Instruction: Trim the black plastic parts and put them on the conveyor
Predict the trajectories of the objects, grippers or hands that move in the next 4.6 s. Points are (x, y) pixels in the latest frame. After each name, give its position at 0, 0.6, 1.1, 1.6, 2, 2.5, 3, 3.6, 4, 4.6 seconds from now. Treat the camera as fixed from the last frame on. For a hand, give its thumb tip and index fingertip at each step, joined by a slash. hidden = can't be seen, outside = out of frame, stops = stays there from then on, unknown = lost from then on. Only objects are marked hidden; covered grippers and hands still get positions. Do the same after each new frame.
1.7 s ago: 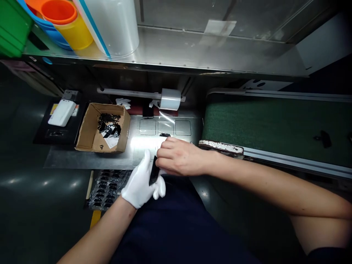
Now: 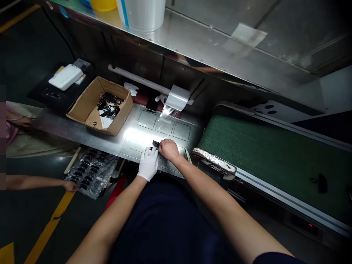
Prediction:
glossy black plastic part: (151, 149) (152, 149) (153, 150) (153, 150) (153, 150) (156, 150) (151, 157) (145, 172) (112, 185) hidden
white utility knife: (188, 155) (188, 155) (185, 157) (156, 141) (174, 154) (184, 155) stops
left hand: (158, 159)/(159, 150) (156, 158)/(158, 151) (149, 146)/(148, 142) (150, 143)/(149, 137) (150, 143)/(149, 138) (160, 154)/(159, 149) (155, 156)/(157, 155) (146, 174)/(144, 178) (108, 182)/(110, 183) (104, 181)/(104, 182)
right hand: (159, 147)/(161, 143) (161, 149)/(164, 145) (184, 162)/(187, 159) (157, 146)/(158, 143) (176, 158)/(177, 155) (183, 162)/(187, 157) (175, 168)/(173, 167) (149, 178)/(149, 179) (141, 179)/(142, 182) (138, 171)/(139, 172)

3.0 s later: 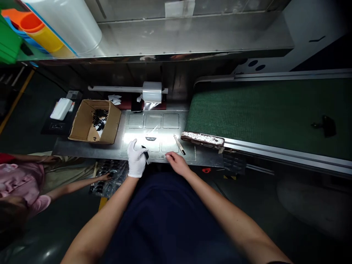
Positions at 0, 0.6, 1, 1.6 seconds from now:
glossy black plastic part: (145, 153) (141, 166) (124, 185) hidden
left hand: (144, 150)/(146, 149) (137, 167)/(138, 171) (118, 183)/(120, 184) (116, 183)/(117, 185)
right hand: (165, 156)/(165, 155) (138, 169)/(141, 171) (138, 173)/(141, 175) (134, 167)/(138, 168)

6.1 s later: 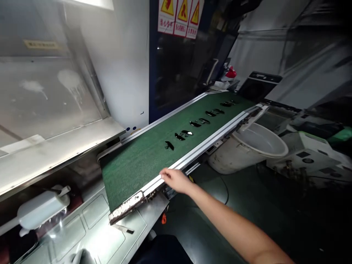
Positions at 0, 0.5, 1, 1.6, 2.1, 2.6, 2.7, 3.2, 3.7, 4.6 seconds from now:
glossy black plastic part: (170, 145) (167, 143) outside hidden hidden hidden hidden outside outside outside
small black plastic sprue: (166, 147) (127, 187) outside hidden hidden outside outside outside outside outside
right hand: (161, 176)/(159, 176) (161, 153)/(163, 148) outside unknown

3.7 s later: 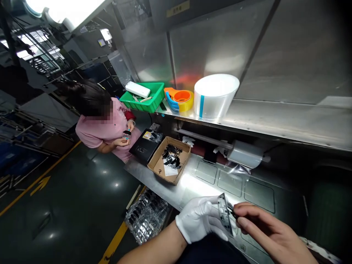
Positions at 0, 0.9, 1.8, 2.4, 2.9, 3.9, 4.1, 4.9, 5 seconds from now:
glossy black plastic part: (225, 213) (238, 213) (138, 204) (197, 197) (239, 202) (256, 224) (260, 226) (267, 230) (269, 231)
white utility knife: (270, 238) (270, 238) (275, 243) (279, 246) (248, 221) (232, 214) (232, 218) (241, 211) (242, 212)
small black plastic sprue: (233, 210) (244, 220) hidden hidden hidden hidden hidden hidden hidden
left hand: (211, 203)/(231, 204) (244, 228)/(243, 213) (140, 203)/(144, 198) (191, 194)/(193, 190) (224, 196)/(229, 193) (241, 217)/(257, 219) (244, 217)/(259, 217) (256, 227)/(263, 220) (258, 228)/(263, 222)
right hand: (239, 221)/(236, 213) (244, 221)/(243, 222) (165, 168)/(163, 167) (251, 236)/(256, 232) (265, 231)/(252, 213) (266, 237)/(246, 218) (270, 244)/(249, 223) (292, 234)/(265, 212) (293, 235)/(265, 212)

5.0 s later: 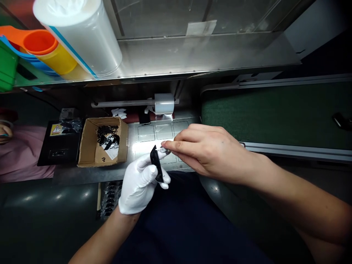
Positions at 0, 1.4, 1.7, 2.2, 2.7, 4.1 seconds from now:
glossy black plastic part: (157, 164) (156, 160) (157, 157) (155, 153) (153, 151) (161, 158)
white utility knife: (165, 150) (168, 158) (168, 155) (166, 153) (168, 156) (191, 156)
left hand: (156, 164)/(166, 153) (159, 161)/(162, 147) (158, 157)/(163, 149) (154, 153)/(160, 146) (153, 150)/(157, 144) (162, 159)/(162, 153)
right hand: (175, 152)/(163, 146) (178, 161)/(173, 159) (178, 159)/(178, 159) (177, 153)/(181, 156) (178, 156)/(182, 159) (189, 155)/(188, 153)

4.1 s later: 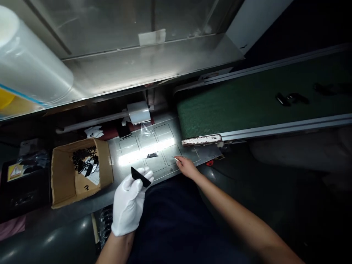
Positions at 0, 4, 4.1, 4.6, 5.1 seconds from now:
glossy black plastic part: (140, 177) (158, 176) (165, 178) (167, 187) (166, 185)
white utility knife: (177, 159) (179, 143) stops
red air blow gun: (210, 163) hidden (198, 174) (211, 169) (202, 162)
left hand: (141, 178)/(142, 170) (162, 176)/(161, 174) (166, 179)/(165, 174) (166, 188)/(165, 182) (165, 187)/(164, 181)

